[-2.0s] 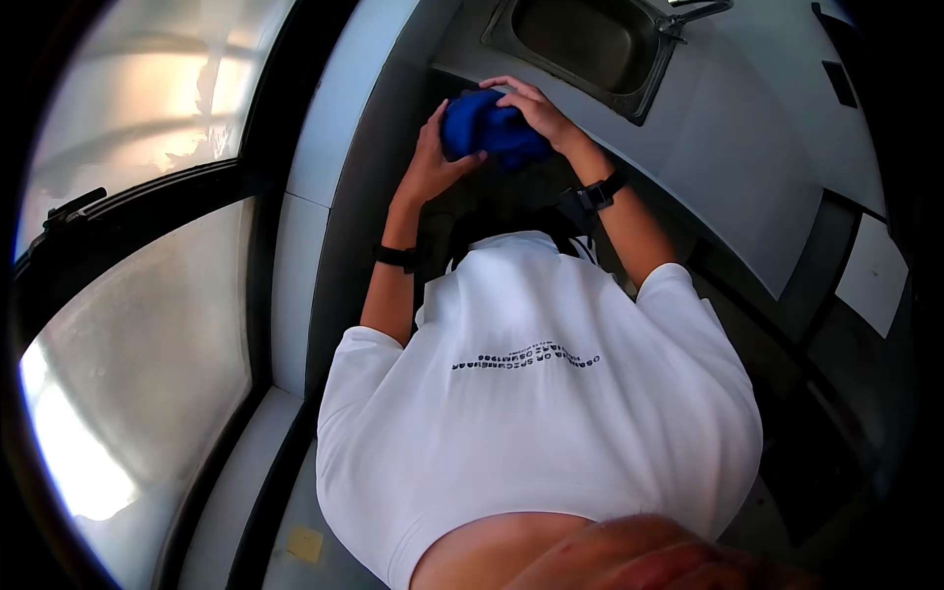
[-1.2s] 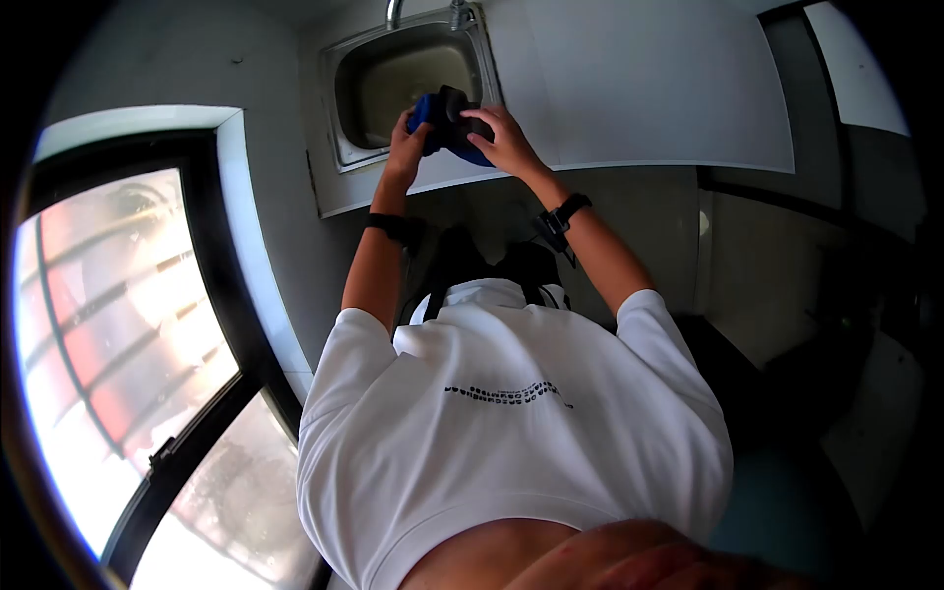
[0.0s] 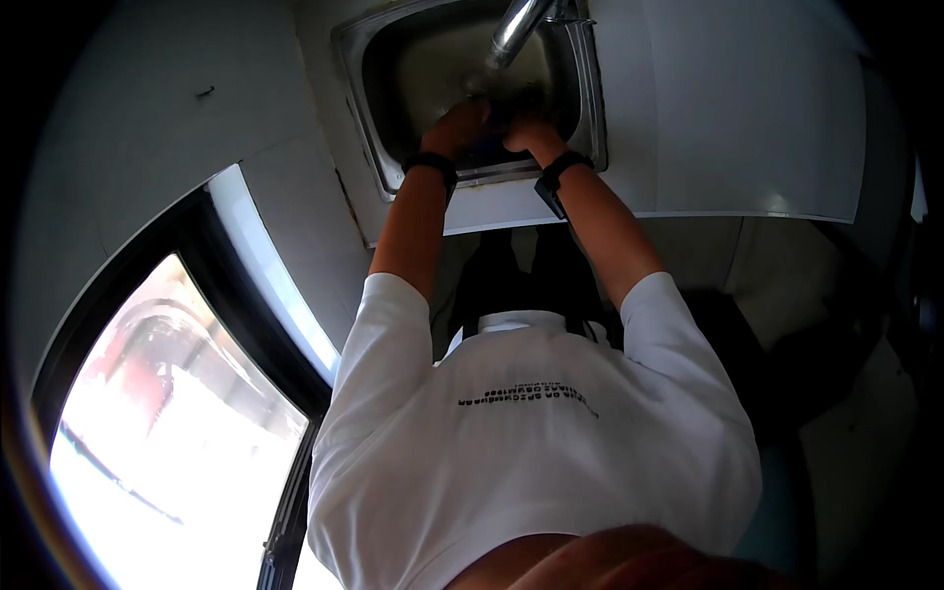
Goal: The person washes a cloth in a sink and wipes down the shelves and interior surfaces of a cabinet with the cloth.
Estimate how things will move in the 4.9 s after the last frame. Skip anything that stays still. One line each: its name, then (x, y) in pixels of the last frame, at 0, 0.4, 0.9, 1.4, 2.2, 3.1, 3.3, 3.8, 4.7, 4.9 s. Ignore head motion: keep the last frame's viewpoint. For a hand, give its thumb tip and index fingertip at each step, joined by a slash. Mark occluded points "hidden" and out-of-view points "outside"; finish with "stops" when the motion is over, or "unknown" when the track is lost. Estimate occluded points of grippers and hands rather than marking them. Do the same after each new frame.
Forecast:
blue cloth: (496, 130) (483, 135) (492, 96) (491, 107) (483, 112) (469, 88) (475, 87) (506, 122) (488, 76) (498, 86)
left hand: (496, 133)/(486, 115) (482, 136)/(477, 109) (463, 105)/(456, 87) (485, 142)/(482, 127) (480, 127)/(471, 101) (443, 95)/(427, 79) (437, 91)/(429, 84) (495, 134)/(495, 121) (455, 63)/(455, 60) (470, 81)/(459, 81)
right hand: (505, 132)/(510, 118) (495, 128)/(498, 122) (520, 56)/(523, 43) (507, 134)/(504, 106) (505, 126)/(499, 105) (494, 57)/(501, 43) (504, 62)/(516, 46) (530, 101)/(523, 87) (523, 76)/(538, 63) (540, 80)/(540, 66)

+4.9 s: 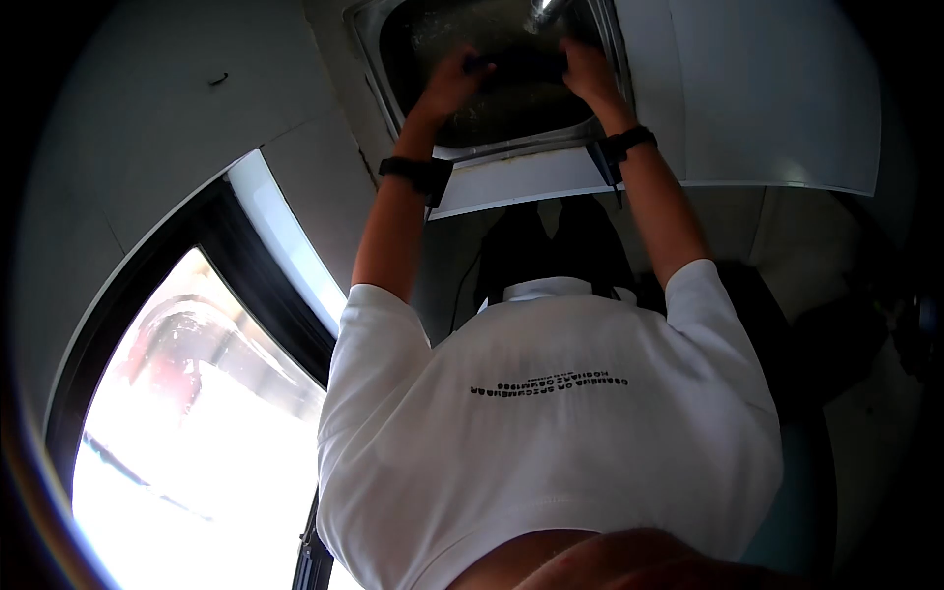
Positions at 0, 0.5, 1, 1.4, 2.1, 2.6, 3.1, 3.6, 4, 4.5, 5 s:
blue cloth: (521, 66) (501, 97) (499, 89) (497, 88) (499, 89) (509, 89) (507, 85) (502, 91) (493, 91) (495, 87) (495, 95)
left hand: (494, 62)/(482, 62) (477, 113)/(465, 103) (458, 106)/(453, 98) (467, 109)/(452, 101) (478, 98)/(466, 88) (491, 88)/(486, 73) (498, 107)/(493, 99) (504, 112)/(497, 99) (491, 111)/(489, 93) (465, 92)/(458, 77) (462, 104)/(468, 99)
right hand: (560, 59)/(560, 45) (536, 88)/(548, 81) (546, 84)/(557, 81) (538, 77)/(553, 79) (542, 84)/(541, 66) (551, 103)/(538, 91) (542, 101)/(538, 93) (530, 98)/(526, 88) (523, 90)/(522, 78) (537, 65)/(539, 59) (537, 88)/(525, 69)

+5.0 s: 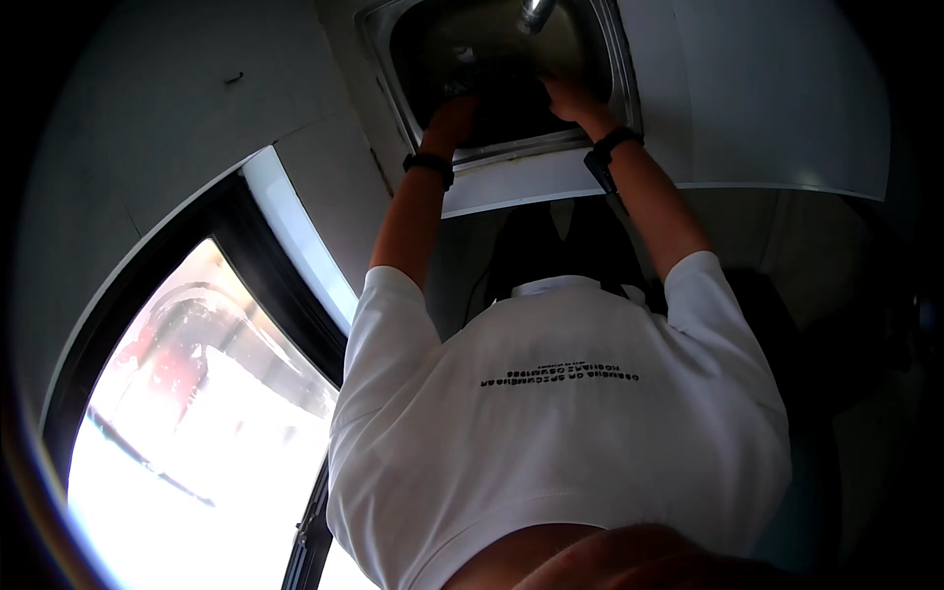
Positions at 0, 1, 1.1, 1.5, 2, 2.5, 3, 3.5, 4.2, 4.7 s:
blue cloth: (509, 100) (508, 107) (506, 109) (509, 88) (504, 86) (500, 74) (495, 71) (504, 72) (518, 112) (527, 114)
left hand: (476, 109)/(483, 104) (503, 118)/(495, 105) (501, 121)/(495, 117) (473, 94)/(463, 78) (429, 94)/(433, 77) (410, 85)/(405, 88) (392, 79)/(408, 67) (393, 84)/(401, 74) (496, 72)/(521, 70) (484, 68)/(524, 76)
right hand: (550, 94)/(538, 75) (540, 103)/(536, 93) (541, 112)/(539, 105) (553, 72)/(556, 53) (564, 61)/(574, 40) (555, 54)/(572, 35) (569, 54)/(585, 40) (583, 66)/(598, 50) (521, 85)/(512, 74) (518, 90)/(513, 85)

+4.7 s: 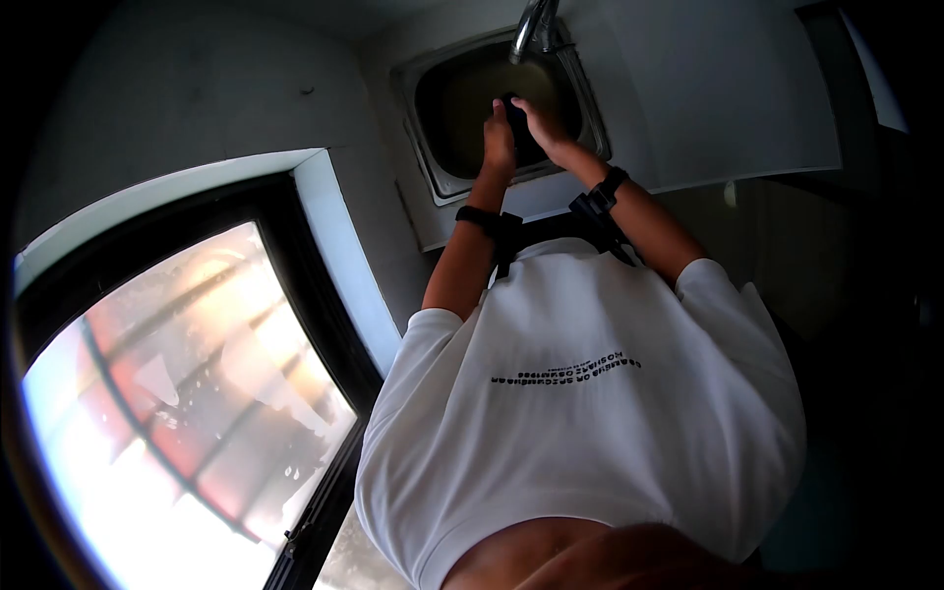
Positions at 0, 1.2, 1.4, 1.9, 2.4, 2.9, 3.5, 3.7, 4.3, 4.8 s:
blue cloth: (518, 127) (523, 140) (513, 126) (516, 138) (509, 156) (512, 153) (507, 158) (506, 165) (518, 159) (518, 153)
left hand: (486, 96)/(513, 104) (498, 107)/(513, 111) (488, 105)/(482, 119) (490, 139)/(488, 123) (489, 163)/(494, 144) (492, 165)/(498, 152) (498, 160)/(494, 153) (496, 162)/(494, 161) (506, 162)/(514, 141) (520, 152)/(516, 146)
right hand: (511, 102)/(506, 107) (518, 105)/(510, 121) (523, 116)/(525, 103) (539, 121)/(533, 111) (541, 138)/(539, 139) (539, 144)/(541, 144) (530, 156)/(530, 152) (523, 161)/(525, 153) (533, 151)/(541, 148) (536, 154)/(544, 152)

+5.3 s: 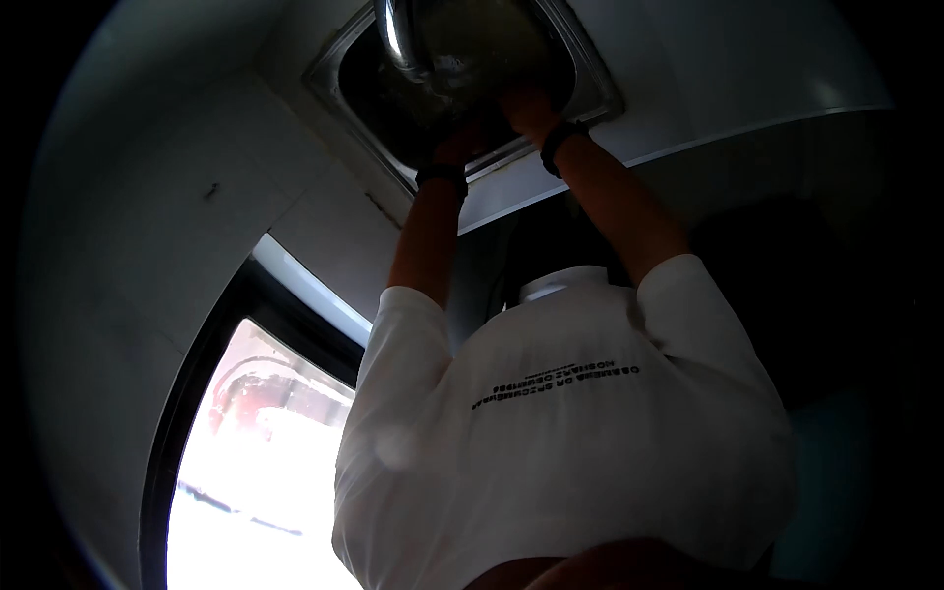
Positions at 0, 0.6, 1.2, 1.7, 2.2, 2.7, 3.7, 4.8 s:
left hand: (487, 120)/(489, 101) (477, 123)/(470, 99) (480, 129)/(474, 109) (464, 129)/(463, 119) (484, 119)/(474, 108) (480, 127)/(472, 113) (476, 133)/(467, 108) (471, 131)/(461, 114)
right hand: (502, 97)/(502, 94) (512, 94)/(507, 88) (520, 100)/(514, 90) (519, 86)/(521, 82) (525, 103)/(530, 102) (517, 103)/(514, 89) (500, 111)/(506, 89) (501, 115)/(508, 89)

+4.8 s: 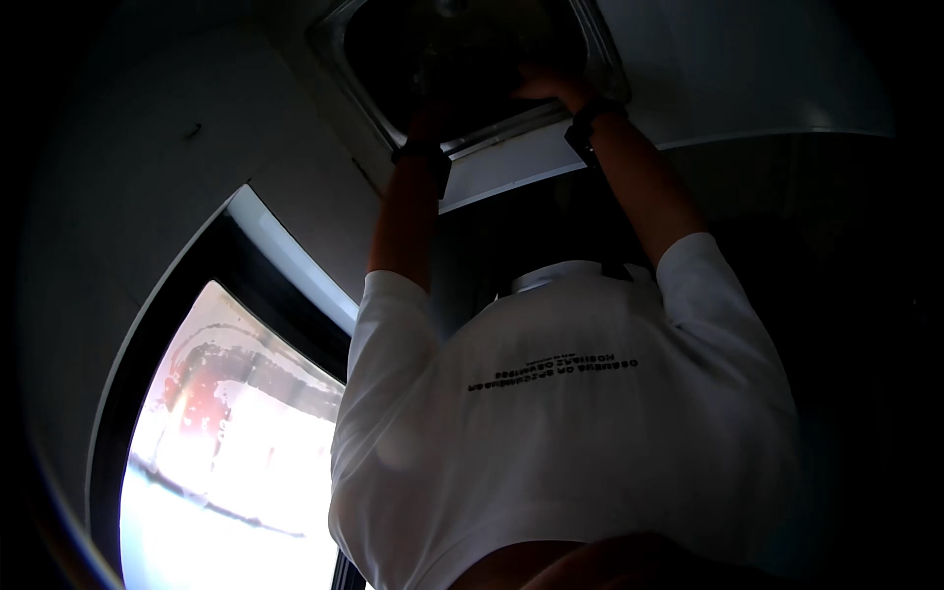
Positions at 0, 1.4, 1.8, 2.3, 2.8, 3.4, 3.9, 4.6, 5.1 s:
left hand: (474, 105)/(465, 88) (494, 98)/(482, 79) (483, 83)/(473, 62) (489, 89)/(454, 32) (475, 79)/(482, 31) (476, 75)/(476, 26) (483, 79)/(474, 66) (478, 90)/(460, 81) (482, 96)/(470, 47)
right hand: (507, 92)/(517, 69) (520, 85)/(511, 68) (506, 54)/(505, 56) (478, 53)/(473, 47) (482, 76)/(469, 68) (477, 93)/(473, 64) (492, 82)/(473, 54) (498, 81)/(489, 36) (469, 58)/(463, 85)

